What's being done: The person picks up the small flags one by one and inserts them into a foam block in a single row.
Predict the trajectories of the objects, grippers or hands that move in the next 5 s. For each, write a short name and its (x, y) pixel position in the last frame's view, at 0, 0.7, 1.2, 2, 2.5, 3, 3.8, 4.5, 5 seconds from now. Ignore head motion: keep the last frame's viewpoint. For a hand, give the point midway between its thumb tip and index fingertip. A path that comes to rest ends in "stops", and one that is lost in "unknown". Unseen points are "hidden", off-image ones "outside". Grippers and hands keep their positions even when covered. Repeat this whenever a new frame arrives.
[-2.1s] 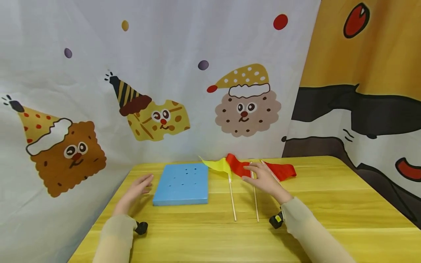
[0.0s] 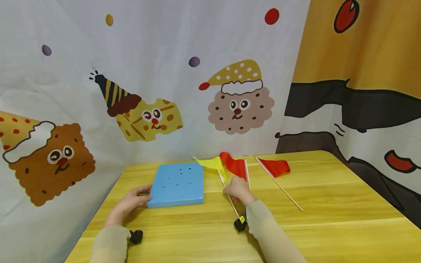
yellow flag on a wooden stick: (218, 167) (222, 166) (229, 153) (245, 141) (237, 134) (228, 134) (210, 135) (191, 138) (184, 138)
right hand: (230, 194) (227, 189) (226, 173) (228, 160) (220, 152) (211, 153) (195, 154) (176, 159) (171, 161)

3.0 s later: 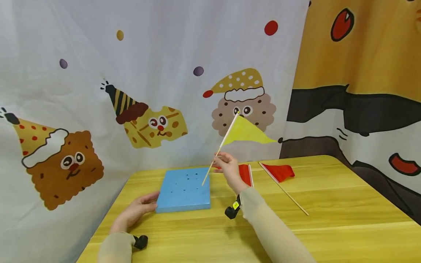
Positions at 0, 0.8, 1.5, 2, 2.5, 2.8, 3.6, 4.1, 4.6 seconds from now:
yellow flag on a wooden stick: (232, 139) (213, 140) (195, 143) (188, 143) (183, 147) stops
right hand: (215, 157) (199, 159) (181, 164) (176, 166) (174, 170) (174, 170) (214, 168) (253, 179) (256, 191)

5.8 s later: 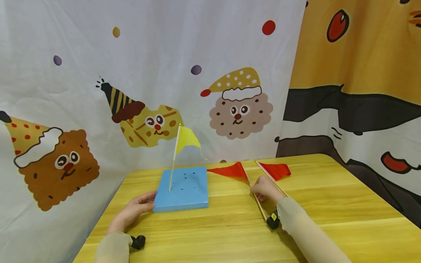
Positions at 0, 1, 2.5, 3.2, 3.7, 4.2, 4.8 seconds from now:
red flag on a wooden stick: (241, 175) (241, 152) (224, 137) (209, 132) (205, 133) (194, 139) (191, 147)
right hand: (255, 194) (241, 168) (210, 159) (194, 153) (191, 152) (186, 157) (184, 161)

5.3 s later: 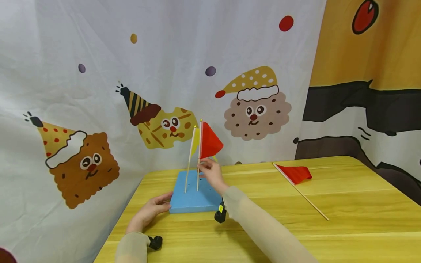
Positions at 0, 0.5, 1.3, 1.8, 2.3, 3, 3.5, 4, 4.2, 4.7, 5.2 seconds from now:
right hand: (198, 165) (198, 168) (236, 164) (289, 171) (308, 190) (305, 201) (306, 202) (298, 195) (296, 195) (290, 194) (291, 183)

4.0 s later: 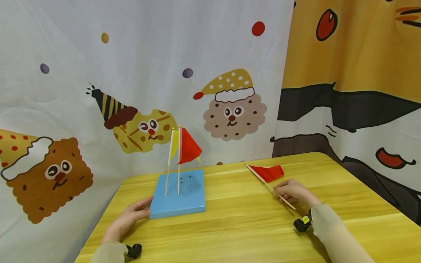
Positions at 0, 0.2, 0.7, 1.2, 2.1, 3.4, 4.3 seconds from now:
red flag on a wooden stick: (268, 179) (266, 179) (265, 181) (267, 172) (255, 151) (201, 143) (195, 149)
right hand: (275, 191) (273, 191) (268, 191) (268, 180) (255, 165) (195, 164) (191, 168)

